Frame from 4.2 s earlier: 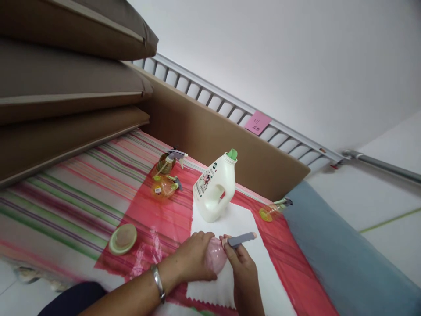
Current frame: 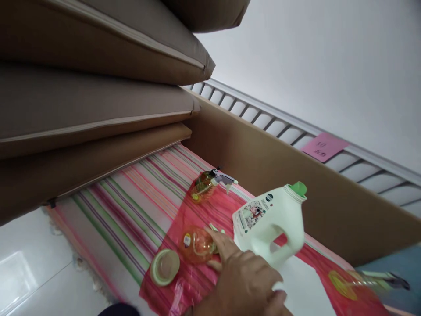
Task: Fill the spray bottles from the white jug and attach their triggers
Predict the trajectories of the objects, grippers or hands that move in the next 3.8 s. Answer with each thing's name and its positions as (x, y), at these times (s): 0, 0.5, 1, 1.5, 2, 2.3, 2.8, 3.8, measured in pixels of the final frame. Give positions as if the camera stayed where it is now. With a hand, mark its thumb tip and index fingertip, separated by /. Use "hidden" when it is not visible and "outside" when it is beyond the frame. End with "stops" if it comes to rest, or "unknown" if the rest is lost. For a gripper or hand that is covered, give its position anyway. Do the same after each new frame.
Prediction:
round yellow spray bottle: (197, 245) (193, 246) (206, 260) (275, 315) outside outside outside (259, 247)
gray and pale green spray trigger with tube: hidden (217, 239) (234, 252) (305, 311) (303, 295) (334, 311) outside hidden
left hand: (276, 290)/(275, 282) (213, 242)/(214, 238) (221, 257)/(225, 256) outside/(288, 302) outside/(282, 298) outside/(294, 313) outside/(279, 299) (257, 257)/(244, 220)

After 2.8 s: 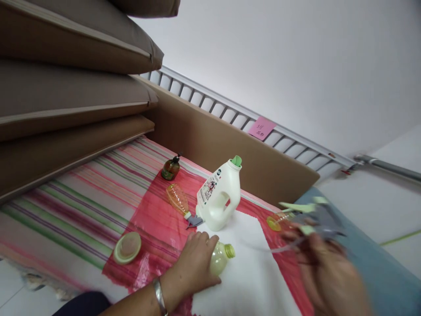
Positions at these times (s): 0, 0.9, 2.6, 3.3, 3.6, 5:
round yellow spray bottle: (217, 259) (196, 207) (222, 258) stops
gray and pale green spray trigger with tube: (321, 220) hidden (197, 226) stops
white jug with green spout: (219, 196) (219, 196) hidden hidden (317, 300) outside
left hand: (218, 283)/(220, 242) (202, 217)/(192, 192) (219, 276)/(223, 242) (219, 273)/(224, 241) (215, 273)/(223, 243) (220, 281)/(224, 241)
right hand: (311, 228)/(309, 226) (199, 237)/(191, 239) unknown

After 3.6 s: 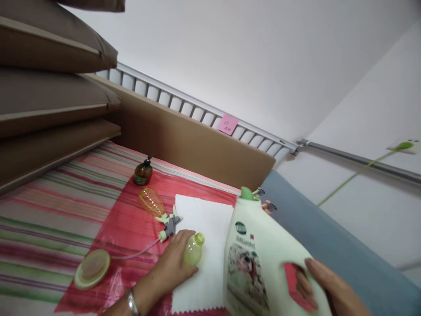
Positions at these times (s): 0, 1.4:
white jug with green spout: (266, 263) (266, 279)
right hand: (296, 246)/(299, 279) (275, 276)/(282, 282)

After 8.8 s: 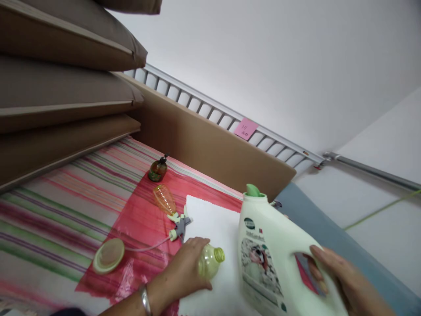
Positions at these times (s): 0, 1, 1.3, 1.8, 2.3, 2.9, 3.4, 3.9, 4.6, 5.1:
round yellow spray bottle: (208, 262) (206, 262) (205, 268) (211, 280) (205, 266) (204, 262) stops
gray and pale green spray trigger with tube: (180, 228) (180, 228) (180, 228) (181, 229) (245, 207) (287, 232) (228, 242) (225, 244) (218, 241) (216, 239)
white jug with green spout: (280, 263) (217, 197) stops
left hand: (212, 294)/(209, 242) (208, 290)/(208, 247) (206, 299)/(209, 255) (208, 299)/(211, 265) (207, 298)/(208, 251) (207, 293)/(207, 245) (209, 292)/(207, 247) unknown
right hand: (306, 239)/(316, 266) (225, 207)/(224, 208) (216, 222)/(217, 219) (176, 224)/(182, 233) (237, 207)/(242, 208) (278, 226)/(282, 229) (224, 245)/(229, 247) (224, 246)/(227, 248) (216, 245)/(218, 246) (212, 244)/(217, 247)

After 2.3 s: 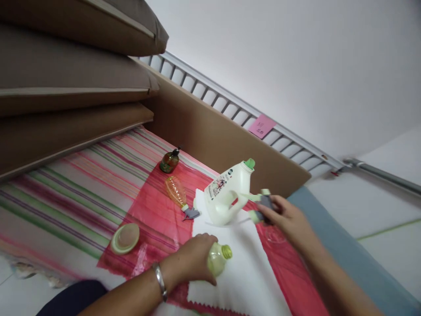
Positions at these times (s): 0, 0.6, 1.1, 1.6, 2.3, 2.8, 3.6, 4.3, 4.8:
gray and pale green spray trigger with tube: (264, 207) (314, 237) (244, 240) (240, 241) (233, 237) (230, 235) (228, 236) stops
right hand: (256, 206)/(260, 208) (305, 231)/(307, 233) (239, 242)/(245, 245) (239, 243)/(242, 245) (230, 241)/(232, 243) (226, 240)/(231, 243) (224, 240)/(228, 243) (222, 239)/(226, 243) (222, 240)/(224, 242)

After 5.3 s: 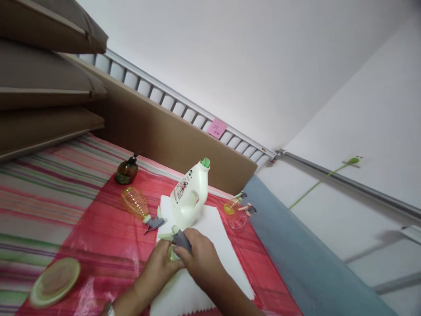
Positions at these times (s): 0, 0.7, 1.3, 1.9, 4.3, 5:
round yellow spray bottle: (172, 255) (167, 268) (169, 267) (183, 255) (243, 234) (240, 238)
gray and pale green spray trigger with tube: (181, 240) (184, 238) (184, 238) (207, 229) (252, 218) (250, 226)
ribbed orange spray bottle with gray trigger: (136, 204) (136, 204) (136, 204) (136, 204) (136, 204) (146, 203)
left hand: (185, 258)/(184, 244) (187, 261)/(190, 250) (188, 261)/(189, 246) (182, 258)/(183, 235) (185, 258)/(185, 243) (180, 245)/(182, 237)
right hand: (181, 247)/(184, 247) (182, 245)/(184, 247) (182, 245)/(184, 248) (204, 234)/(207, 237) (245, 211)/(242, 208) unknown

